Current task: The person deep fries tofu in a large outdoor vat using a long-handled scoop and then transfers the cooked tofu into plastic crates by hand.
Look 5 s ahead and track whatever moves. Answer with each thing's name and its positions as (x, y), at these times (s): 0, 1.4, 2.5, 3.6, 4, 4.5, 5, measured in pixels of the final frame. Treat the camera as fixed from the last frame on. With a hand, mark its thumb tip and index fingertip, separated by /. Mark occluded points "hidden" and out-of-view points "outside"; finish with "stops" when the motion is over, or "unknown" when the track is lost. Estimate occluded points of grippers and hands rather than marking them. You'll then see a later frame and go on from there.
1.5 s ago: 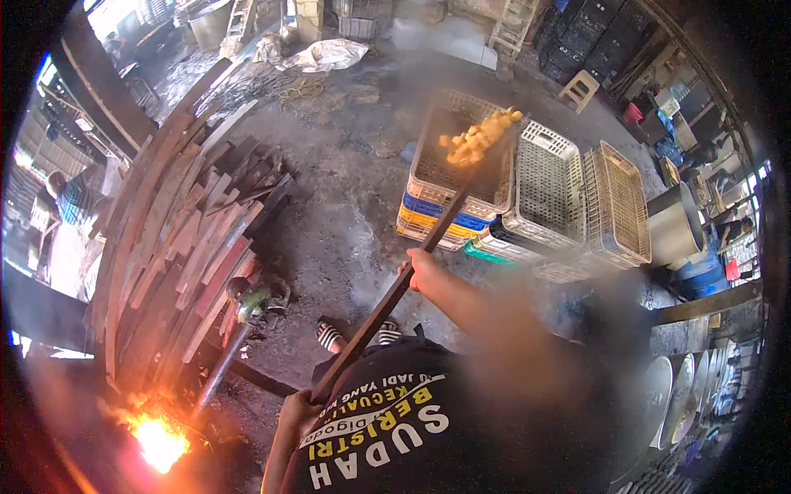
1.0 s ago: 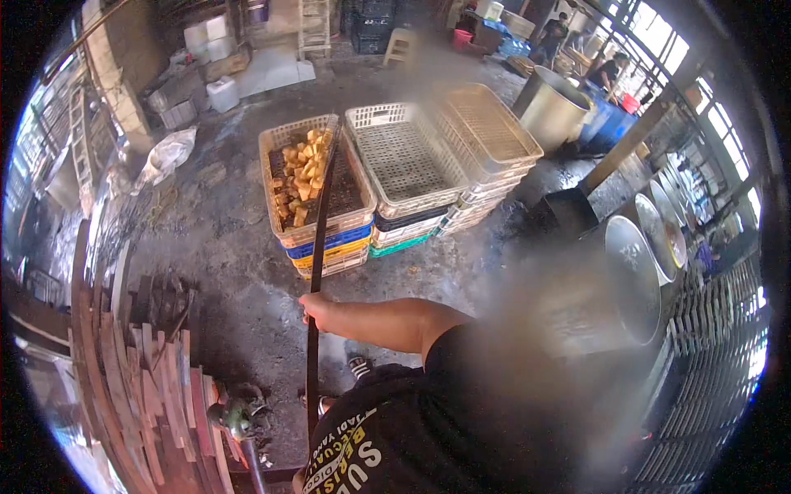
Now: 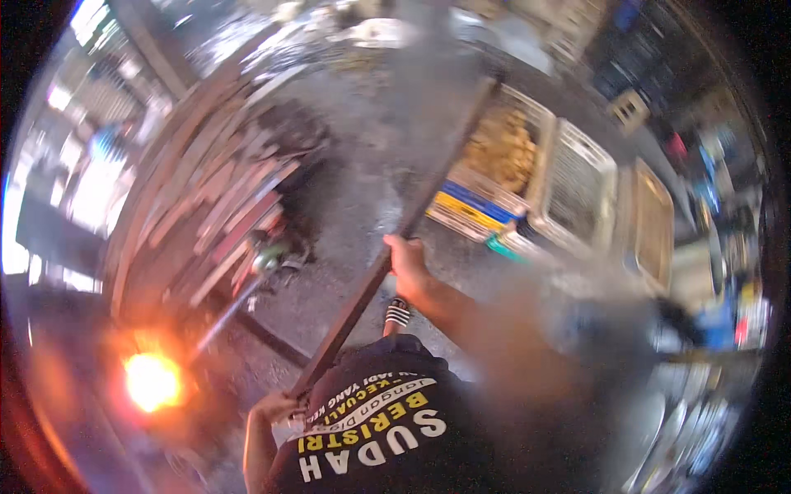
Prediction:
long-handled wire scoop with wooden handle: (405, 228) (169, 490) outside hidden hidden outside outside
left hand: (306, 403)/(306, 404) outside outside unknown
right hand: (390, 239)/(394, 243) outside (141, 488)/(143, 485) unknown

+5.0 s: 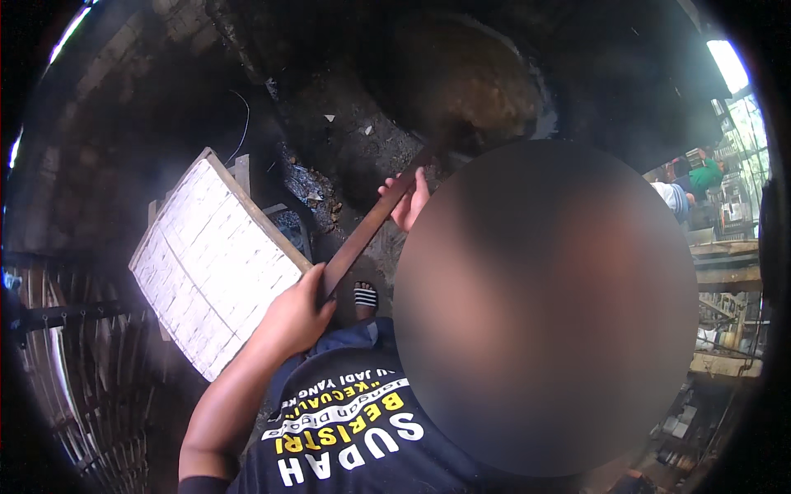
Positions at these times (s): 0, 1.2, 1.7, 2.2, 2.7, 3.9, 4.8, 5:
long-handled wire scoop with wooden handle: (402, 185) (373, 262) (357, 287) (374, 265) (385, 247) (343, 322) (370, 262) (368, 265)
batch of fried tofu cubes: (484, 104) (460, 85) (452, 108) (460, 106) (473, 107) (457, 118) (464, 105) (465, 106)
left hand: (331, 307)/(319, 270) (331, 373)/(323, 346) (317, 384)/(307, 356) (315, 383)/(306, 354) (311, 375)/(303, 347) (327, 377)/(323, 359) (316, 374)/(306, 354) unknown
right hand: (418, 171)/(397, 178) (420, 385)/(424, 379) (408, 380)/(413, 376) (401, 375)/(405, 371) (407, 390)/(410, 391) (416, 357)/(416, 356) (409, 385)/(411, 382) (411, 392)/(413, 391)

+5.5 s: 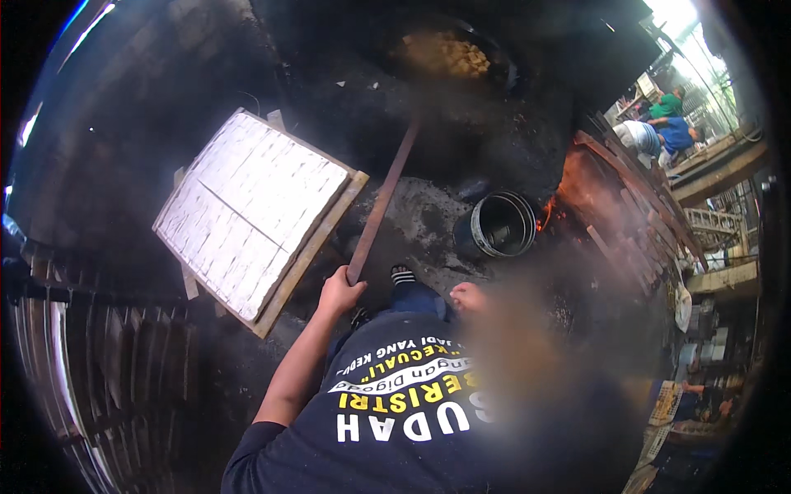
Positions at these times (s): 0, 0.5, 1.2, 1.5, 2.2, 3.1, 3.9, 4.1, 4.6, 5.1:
long-handled wire scoop with wooden handle: (398, 164) (405, 157) (412, 137) (414, 133) (415, 148) (453, 200) (546, 391) (551, 412) (586, 419) (635, 408)
batch of fried tofu cubes: (446, 54) (446, 51) (447, 55) (441, 56) (439, 58) (514, 103) (612, 417) (586, 459) (583, 491) (631, 471)
left hand: (364, 284)/(350, 272) (367, 283)/(355, 273) (366, 292)/(353, 285) (373, 298)/(359, 292) (382, 300)/(367, 306) (341, 373)/(329, 371) (410, 330)/(409, 318) (482, 329)/(482, 315) (586, 324)/(590, 314) (629, 330)/(630, 320)
right hand: (449, 294)/(450, 293) (450, 290)/(450, 291) (427, 224)/(428, 233) (411, 144)/(400, 158) (415, 133)/(408, 148) (442, 202)/(435, 220) (545, 382)/(534, 381) (551, 408)/(545, 402) (583, 423)/(582, 415) (634, 412)/(634, 404)

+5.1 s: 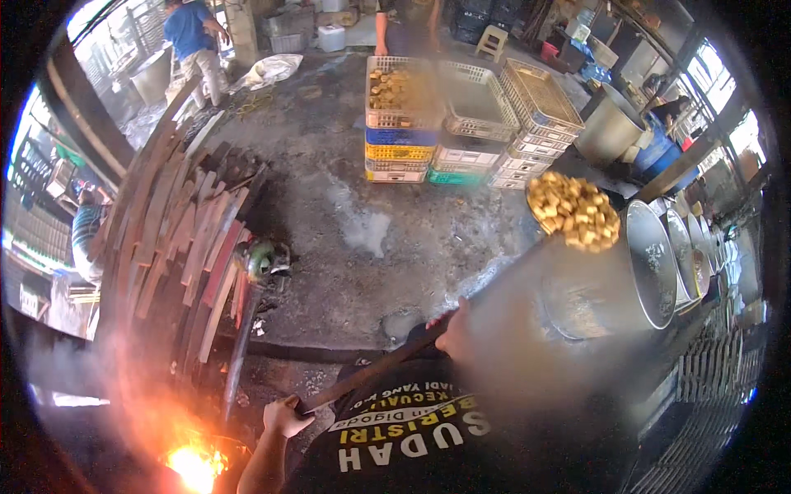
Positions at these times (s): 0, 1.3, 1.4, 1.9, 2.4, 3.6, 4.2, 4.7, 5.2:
long-handled wire scoop with wooden handle: (460, 314) (451, 144) (448, 145) (453, 152) (451, 160) (427, 166) (357, 315) (260, 493) hidden
batch of fried tofu cubes: (573, 211) (477, 84) (471, 84) (470, 96) (470, 96) (470, 96) (470, 96) hidden hidden
left hand: (315, 417)/(297, 409) (395, 228)/(385, 232) (392, 231)/(382, 235) (382, 245)/(380, 251) (364, 259)/(350, 263) (401, 329)/(394, 335) (358, 493)/outside outside outside
right hand: (465, 296)/(450, 314) (446, 138)/(447, 143) (445, 137)/(444, 143) (443, 154)/(445, 160) (439, 166)/(440, 170) (414, 178)/(416, 182) (338, 315)/(344, 324) (237, 477)/(248, 481) outside

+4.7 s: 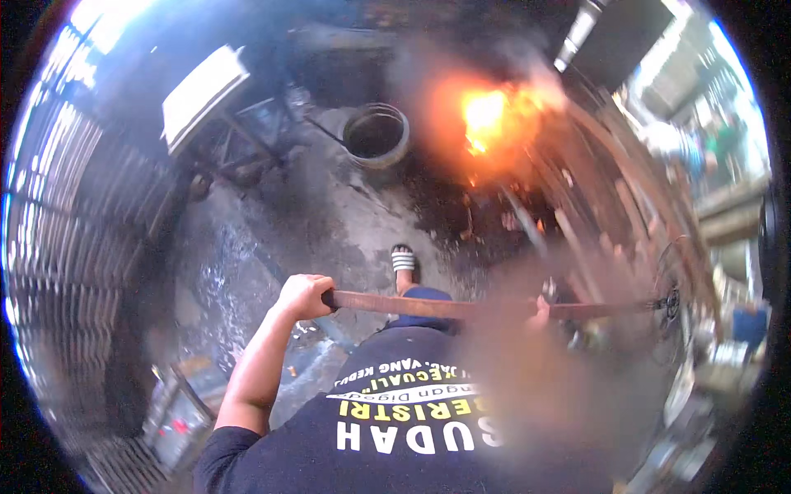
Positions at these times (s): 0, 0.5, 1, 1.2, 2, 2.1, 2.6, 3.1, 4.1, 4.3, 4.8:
long-handled wire scoop with wooden handle: (525, 311) (388, 106) (323, 52) (333, 47) (272, 14) (267, 9) (297, 5) (324, 40) (317, 55) (297, 51) (305, 36)
batch of fried tofu cubes: hidden hidden (391, 17) (391, 17) hidden hidden hidden hidden outside outside outside
left hand: (332, 304)/(327, 294) (246, 258)/(248, 223) (235, 117)/(249, 123) (259, 95)/(263, 102) (206, 33)/(208, 39) (203, 25)/(204, 30) (240, 27)/(248, 19) (254, 69)/(261, 69) (255, 131)/(262, 124) (244, 120)/(249, 116) (290, 79)/(290, 81)
right hand: (542, 295)/(534, 303) (405, 98)/(397, 110) (330, 61)/(332, 66) (350, 51)/(352, 56) (290, 24)/(288, 27) (287, 19)/(284, 21) (328, 6)/(316, 14) (345, 43)/(339, 50) (313, 247)/(313, 250) (304, 212)/(303, 215) (335, 237)/(333, 237)

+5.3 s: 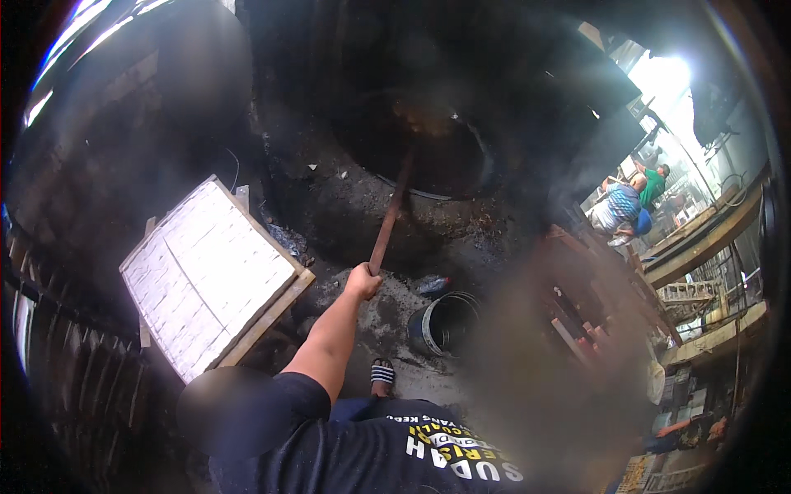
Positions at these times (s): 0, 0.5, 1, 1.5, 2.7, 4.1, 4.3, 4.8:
long-handled wire scoop with wooden handle: (398, 198) (376, 240) (344, 252) (331, 321) (361, 247) (370, 233) (368, 229) (357, 255)
batch of fried tofu cubes: (424, 117) (412, 138) (387, 154) (385, 158) (404, 142) (380, 123) (381, 120) (384, 153)
left hand: (380, 281)/(375, 276) (336, 371)/(326, 358) (312, 371)/(301, 360) (324, 374)/(312, 360) (321, 380)/(309, 370) (325, 382)/(316, 381) (322, 378)/(312, 376) (303, 398)/(290, 389)
right hand: (458, 426)/(454, 427) (427, 400)/(424, 400) (383, 381)/(382, 379) (403, 389)/(405, 389) (386, 344)/(390, 352) (378, 216)/(372, 232) (376, 214)/(370, 231) (367, 238)/(360, 254)

